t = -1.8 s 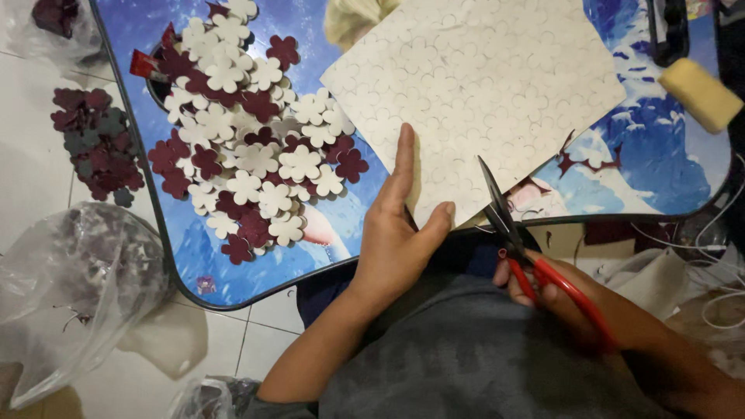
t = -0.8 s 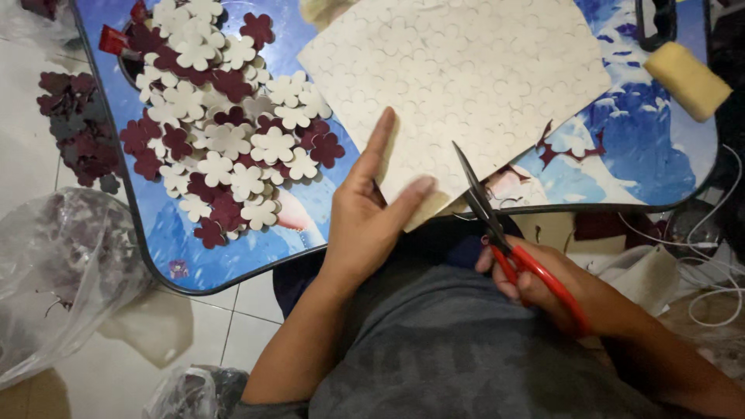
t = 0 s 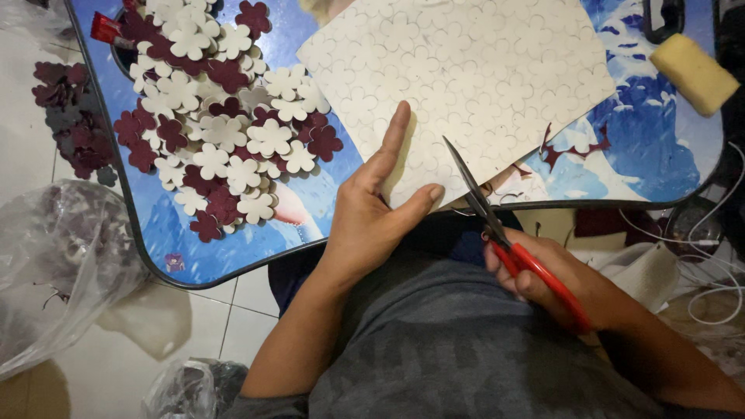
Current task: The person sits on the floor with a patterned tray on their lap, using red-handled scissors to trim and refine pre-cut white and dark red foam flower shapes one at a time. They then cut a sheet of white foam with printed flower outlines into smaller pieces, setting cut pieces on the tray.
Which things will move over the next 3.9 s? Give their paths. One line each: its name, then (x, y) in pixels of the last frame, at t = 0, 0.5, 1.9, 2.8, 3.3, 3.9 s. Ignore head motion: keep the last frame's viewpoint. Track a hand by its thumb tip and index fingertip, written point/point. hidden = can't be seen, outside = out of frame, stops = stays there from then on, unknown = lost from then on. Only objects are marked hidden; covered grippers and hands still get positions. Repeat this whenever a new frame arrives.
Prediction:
red-handled scissors: (503, 239) (501, 241) (488, 227) (482, 226) (486, 217) (487, 219)
large white foam sheet with flower outlines: (458, 87) (457, 87) (466, 101) (462, 105) (463, 110) (473, 117)
left hand: (440, 193)/(402, 108) (438, 191)/(399, 104) (436, 188)/(409, 109) (425, 166)/(398, 105) (436, 182)/(404, 114) (431, 186)/(400, 113)
right hand: (520, 273)/(497, 275) (502, 277)/(498, 278) (505, 253)/(473, 263) (492, 255)/(462, 265) (509, 238)/(465, 266) (512, 242)/(473, 254)

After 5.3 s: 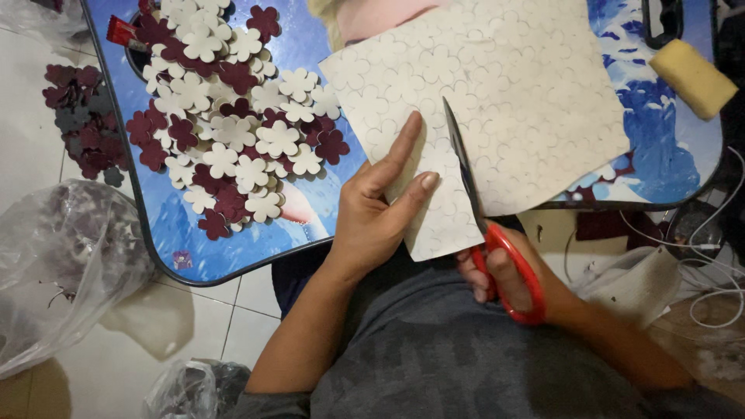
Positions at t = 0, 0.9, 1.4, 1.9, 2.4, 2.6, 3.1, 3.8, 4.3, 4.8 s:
red-handled scissors: (487, 226) (483, 227) (487, 212) (486, 211) (484, 209) (484, 214) (493, 221) (492, 215) (490, 212) (488, 221)
large white foam sheet with flower outlines: (477, 116) (477, 114) (484, 126) (487, 124) (486, 124) (490, 123) (511, 144) (503, 138) (504, 135) (514, 143)
left hand: (435, 181)/(416, 119) (427, 149)/(408, 100) (439, 177)/(421, 120) (437, 176)/(409, 114) (432, 175)/(408, 115) (418, 149)/(397, 100) (445, 182)/(425, 126) (442, 183)/(417, 125) (435, 173)/(408, 118) (429, 169)/(408, 123)
right hand: (501, 250)/(465, 259) (500, 248)/(463, 263) (520, 236)/(466, 260) (513, 235)/(462, 250) (497, 241)/(475, 244) (496, 241)/(478, 249) (516, 267)/(497, 262) (511, 263)/(488, 254) (500, 259)/(485, 250) (506, 266)/(479, 244)

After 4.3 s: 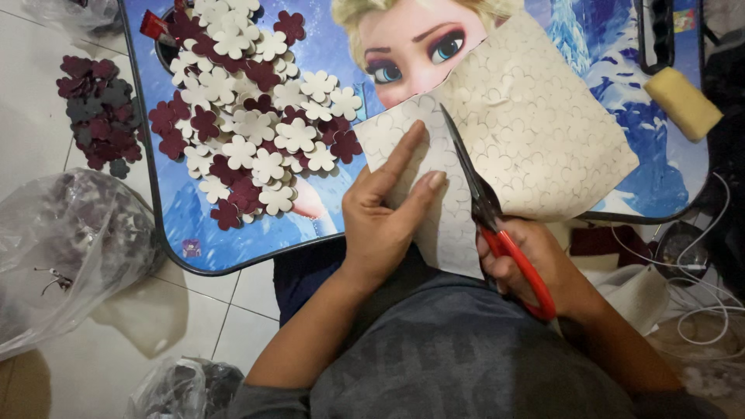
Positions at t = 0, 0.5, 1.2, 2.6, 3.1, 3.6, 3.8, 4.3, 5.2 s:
red-handled scissors: (489, 221) (488, 229) (487, 224) (525, 201) (580, 165) (623, 176) (644, 212) (499, 213) (485, 227)
large white foam sheet with flower outlines: (510, 142) (519, 150) (512, 139) (544, 133) stops
white foam strip with flower outlines: hidden hidden hidden (411, 171) (427, 168) (475, 165) (506, 159) (476, 137) (465, 133)
left hand: (440, 179)/(417, 125) (434, 174)/(417, 130) (428, 173)/(406, 129) (404, 198)/(325, 117) (402, 168)/(351, 99) (491, 231)/(388, 124) (499, 220)/(373, 115) (419, 161)/(341, 106) (434, 181)/(403, 130)
right hand: (499, 265)/(482, 259) (504, 271)/(477, 252) (499, 258)/(460, 234) (500, 249)/(497, 220) (505, 222)/(527, 190) (528, 190)/(561, 178) (541, 204)/(574, 200) (508, 245)/(478, 242) (498, 258)/(470, 258)

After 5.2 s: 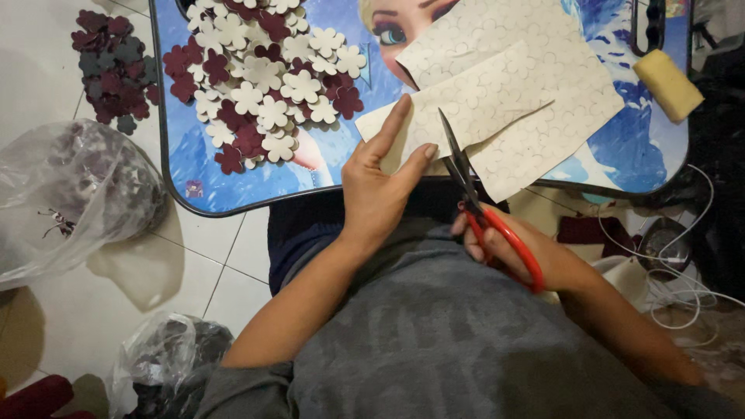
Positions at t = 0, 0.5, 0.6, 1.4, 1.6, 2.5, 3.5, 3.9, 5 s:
red-handled scissors: (476, 204) (470, 196) (470, 197) (472, 200) (468, 200) (458, 195) (463, 199) (462, 190) (453, 194)
white foam strip with flower outlines: (463, 107) (464, 104) (465, 104) (463, 108) (464, 105) (468, 100) (461, 122) (474, 132) (479, 116)
left hand: (430, 153)/(404, 100) (434, 155)/(401, 101) (434, 155)/(401, 102) (427, 152)/(402, 101) (420, 147)/(403, 104) (423, 154)/(399, 106) (407, 144)/(392, 98) (421, 158)/(410, 111) (420, 158)/(408, 113)
right hand: (485, 233)/(460, 235) (483, 221)/(459, 235) (482, 222)/(460, 236) (481, 228)/(474, 239) (479, 223)/(456, 235) (474, 213)/(438, 231) (469, 226)/(460, 238) (473, 214)/(442, 221) (467, 212)/(436, 231)

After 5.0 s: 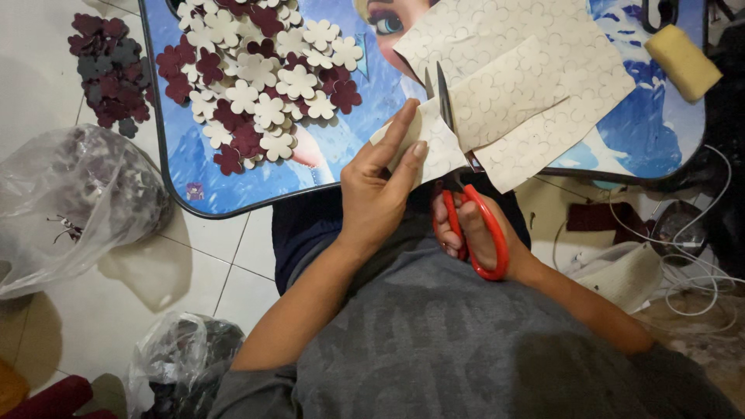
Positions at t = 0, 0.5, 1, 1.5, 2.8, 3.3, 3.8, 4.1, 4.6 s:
red-handled scissors: (459, 186) (472, 174) (467, 190) (466, 190) (466, 191) (469, 186) (471, 183) (469, 183) (473, 189)
white foam strip with flower outlines: (483, 105) (511, 85) stops
small white foam piece: hidden (408, 105) (415, 86) (429, 104) (425, 107) (438, 114) (440, 108) (439, 111) (440, 119)
left hand: (423, 151)/(409, 104) (408, 141)/(351, 59) (417, 137)/(390, 80) (431, 150)/(393, 77) (418, 141)/(389, 83) (439, 158)/(404, 105) (443, 155)/(403, 95) (442, 154)/(402, 98) (428, 157)/(397, 94)
right hand: (473, 204)/(442, 224) (479, 193)/(458, 214) (470, 233)/(445, 204) (477, 244)/(448, 210) (482, 247)/(464, 227) (484, 239)/(436, 205) (486, 234)/(440, 208) (486, 236)/(445, 212) (484, 246)/(476, 224)

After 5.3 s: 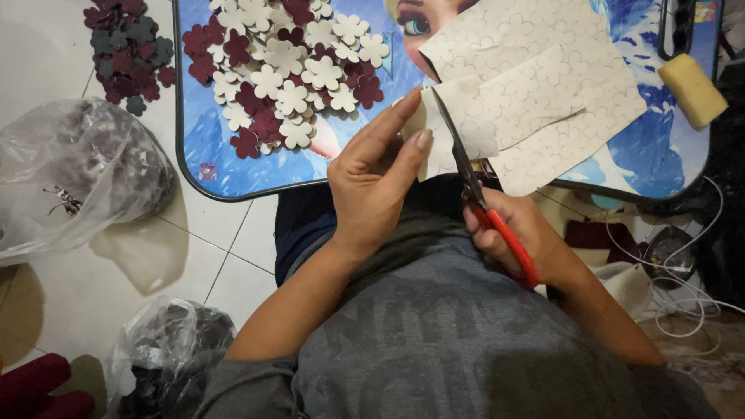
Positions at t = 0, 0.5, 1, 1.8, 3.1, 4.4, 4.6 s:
small white foam piece: (452, 126) (465, 153) (463, 156) (461, 150) (448, 165) (446, 167) (442, 169)
left hand: (427, 140)/(413, 96) (451, 162)/(449, 126) (453, 165)/(446, 127) (456, 164)/(442, 117) (447, 169)/(388, 82) (443, 170)/(403, 87) (440, 168)/(402, 84)
right hand: (482, 237)/(476, 232) (492, 233)/(453, 199) (500, 238)/(452, 209) (491, 234)/(447, 218) (496, 247)/(460, 205) (495, 237)/(462, 216) (497, 239)/(469, 223)

